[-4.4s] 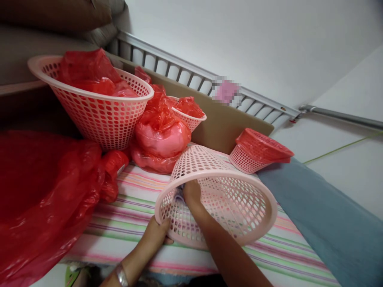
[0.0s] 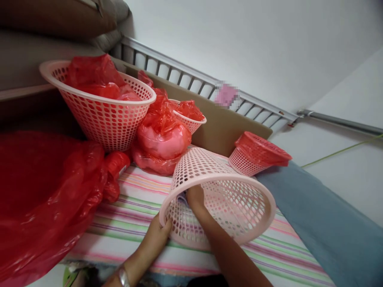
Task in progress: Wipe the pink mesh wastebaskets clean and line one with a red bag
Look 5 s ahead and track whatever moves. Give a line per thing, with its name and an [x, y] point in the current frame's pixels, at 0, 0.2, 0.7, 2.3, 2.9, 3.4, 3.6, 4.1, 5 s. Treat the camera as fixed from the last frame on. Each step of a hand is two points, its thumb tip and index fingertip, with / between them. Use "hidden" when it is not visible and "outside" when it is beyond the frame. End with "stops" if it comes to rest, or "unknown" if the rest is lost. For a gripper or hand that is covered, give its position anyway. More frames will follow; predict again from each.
gray-purple cleaning cloth: [183, 198] [180, 218] [181, 197] [183, 191] [182, 220] [181, 201] [181, 195] [177, 222] [178, 200]
left hand: [174, 214]/[176, 206] [174, 214]/[176, 206] [175, 216]/[175, 206] [172, 213]/[175, 208] [182, 221]/[181, 207] [177, 218]/[181, 213] [175, 216]/[176, 211] [173, 217]/[176, 210] [171, 208]/[172, 196]
right hand: [189, 189]/[186, 183] [192, 221]/[184, 209] [187, 184]/[185, 179] [185, 180]/[184, 174] [191, 217]/[184, 205] [188, 177]/[188, 173] [188, 186]/[185, 181] [185, 219]/[178, 208] [186, 196]/[181, 189]

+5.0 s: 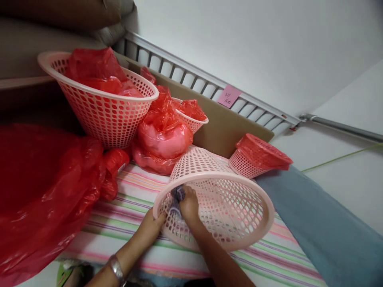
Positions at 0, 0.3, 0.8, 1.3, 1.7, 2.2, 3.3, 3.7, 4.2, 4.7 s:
empty pink mesh wastebasket: [212, 200] [217, 205] [218, 199] [211, 199] [202, 207] [226, 250] outside outside outside outside
gray-purple cleaning cloth: [177, 200] [175, 232] [175, 214] [175, 199] [174, 225] outside outside outside [210, 274] outside
left hand: [169, 208]/[171, 196] [176, 214]/[175, 199] [178, 217]/[180, 208] [173, 211]/[172, 197] [173, 225]/[167, 208] outside/[171, 246] outside outside outside unknown
right hand: [185, 196]/[180, 189] [182, 230]/[176, 215] [187, 176]/[186, 173] [184, 195]/[180, 189] [184, 225]/[176, 218] outside/[195, 263] outside/[207, 283] outside/[210, 268] [219, 246]/[212, 228] outside

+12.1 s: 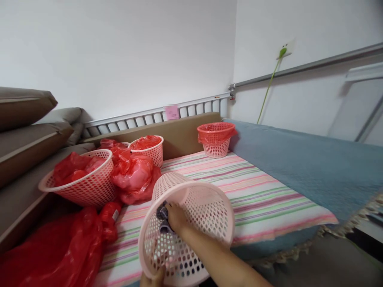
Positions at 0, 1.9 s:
empty pink mesh wastebasket: [186, 227] [198, 219]
gray-purple cleaning cloth: [163, 218] [177, 219]
left hand: [163, 254]/[155, 235] [173, 181]/[179, 174]
right hand: [169, 212]/[166, 208] [182, 222]/[177, 213]

